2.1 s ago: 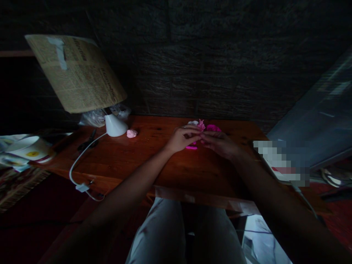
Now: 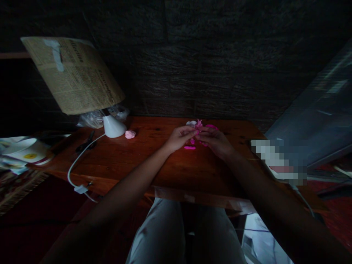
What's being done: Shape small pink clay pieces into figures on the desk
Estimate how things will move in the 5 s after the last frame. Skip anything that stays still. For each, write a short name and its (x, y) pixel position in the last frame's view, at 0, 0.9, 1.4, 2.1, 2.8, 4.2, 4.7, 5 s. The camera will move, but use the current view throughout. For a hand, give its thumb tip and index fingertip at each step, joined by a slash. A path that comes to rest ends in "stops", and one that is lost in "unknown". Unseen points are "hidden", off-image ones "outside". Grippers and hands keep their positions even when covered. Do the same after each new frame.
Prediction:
left hand: (199, 133)/(197, 133) (198, 134)/(196, 136) (199, 134)/(197, 137) (198, 131)/(191, 139) (198, 132)/(193, 140) (199, 135)/(196, 140) (197, 133)/(194, 138) (197, 138)/(194, 141)
right hand: (197, 137)/(197, 130) (196, 137)/(197, 131) (197, 135)/(198, 131) (196, 134)/(195, 134) (197, 134)/(195, 135) (197, 133)/(197, 134) (199, 133)/(202, 137) (197, 134)/(199, 136)

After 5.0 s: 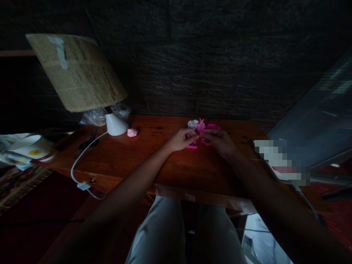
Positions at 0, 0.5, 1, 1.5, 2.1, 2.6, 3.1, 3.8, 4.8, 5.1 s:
rolled magenta clay strip: (192, 147) (192, 147) (192, 147) (193, 148) (197, 134) (199, 134) stops
left hand: (199, 137)/(196, 140) (197, 139)/(195, 142) (197, 142)/(195, 145) (196, 151)/(194, 147) (199, 138)/(197, 135) (199, 137)/(197, 134) (199, 137)/(197, 133) (198, 137)/(196, 132) (199, 138)/(197, 133) (199, 139)/(196, 134)

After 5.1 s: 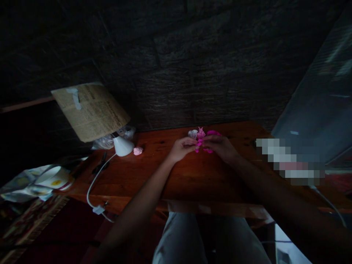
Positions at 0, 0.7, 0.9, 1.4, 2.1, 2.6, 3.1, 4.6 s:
rolled magenta clay strip: (199, 143) (200, 143) (199, 142) (199, 140) (200, 140) (200, 141) (201, 139) (199, 157)
left hand: (200, 149)/(197, 145) (201, 149)/(199, 143) (200, 148)/(199, 143) (199, 145)/(198, 141) (199, 145)/(199, 140) (201, 145)/(198, 140) (199, 144)/(200, 139) (205, 160)/(205, 157)
right hand: (200, 144)/(201, 141) (201, 144)/(201, 142) (201, 144)/(200, 142) (200, 144)/(198, 140) (200, 142)/(198, 140) (200, 141)/(198, 140) (199, 143)/(197, 142) (203, 147)/(203, 151)

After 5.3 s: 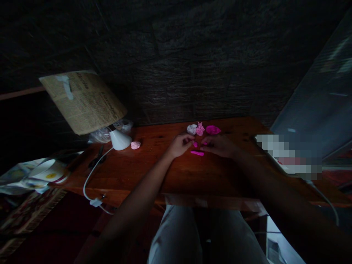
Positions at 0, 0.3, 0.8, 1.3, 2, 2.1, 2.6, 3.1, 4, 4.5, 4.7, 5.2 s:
small magenta clay lump: (205, 144) (204, 141) (200, 139) (198, 137) (197, 136) (197, 136) (196, 136) (194, 139) (199, 138) (199, 139) (195, 137) (193, 133)
left hand: (194, 143)/(195, 141) (196, 146)/(197, 145) (199, 141)/(199, 138) (198, 139)/(196, 138) (197, 138)/(196, 134) (197, 138)/(196, 135) (198, 139)/(197, 137) (198, 141)/(194, 139) (200, 141)/(198, 137) (201, 140)/(200, 139) (199, 139)/(197, 138) (197, 137)/(194, 132)
right hand: (200, 148)/(200, 148) (202, 142)/(200, 142) (200, 140)/(199, 138) (201, 137)/(199, 135) (201, 138)/(199, 135) (201, 138)/(198, 135) (203, 136)/(201, 133) (203, 138)/(201, 135) (200, 139)/(199, 136) (199, 136)/(199, 136) (216, 136)/(215, 133) (244, 134)/(243, 131)

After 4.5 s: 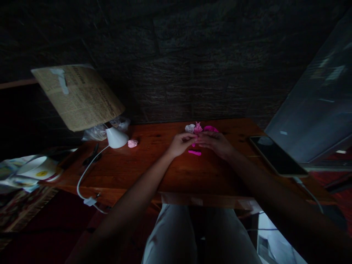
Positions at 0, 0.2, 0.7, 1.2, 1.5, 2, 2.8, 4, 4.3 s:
small magenta clay lump: (196, 139) (193, 136) (191, 133) (185, 131) (186, 131) (184, 130) (187, 132) (192, 134) (190, 134)
left hand: (198, 140)/(198, 138) (197, 138)/(195, 138) (195, 137)/(192, 132) (189, 132)/(186, 130) (190, 132)/(186, 130) (188, 132)/(186, 130) (192, 134)/(188, 133) (194, 138)/(192, 134) (194, 138)/(190, 132)
right hand: (197, 135)/(197, 135) (213, 136)/(212, 133) (240, 135)/(239, 132) (198, 127)/(194, 128) (218, 128)/(210, 125) (220, 123)/(220, 127) (214, 134)/(211, 131) (192, 134)/(189, 137) (190, 136)/(189, 140)

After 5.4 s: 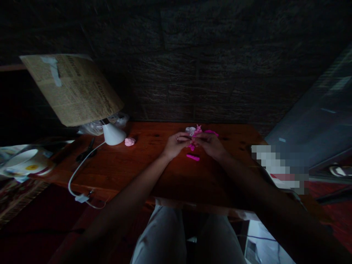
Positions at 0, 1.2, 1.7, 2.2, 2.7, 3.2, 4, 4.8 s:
rolled magenta clay strip: (193, 157) (193, 157) (193, 157) (193, 157) (193, 158) (191, 143) (190, 139) (190, 138)
left hand: (195, 143)/(190, 137) (194, 143)/(191, 139) (193, 142)/(191, 139) (194, 143)/(191, 141) (197, 164)/(197, 161) (193, 145)/(194, 141) (191, 141)/(189, 137) (190, 141)/(190, 134)
right hand: (190, 139)/(191, 142) (193, 137)/(192, 141) (193, 139)/(193, 136) (194, 138)/(194, 132) stops

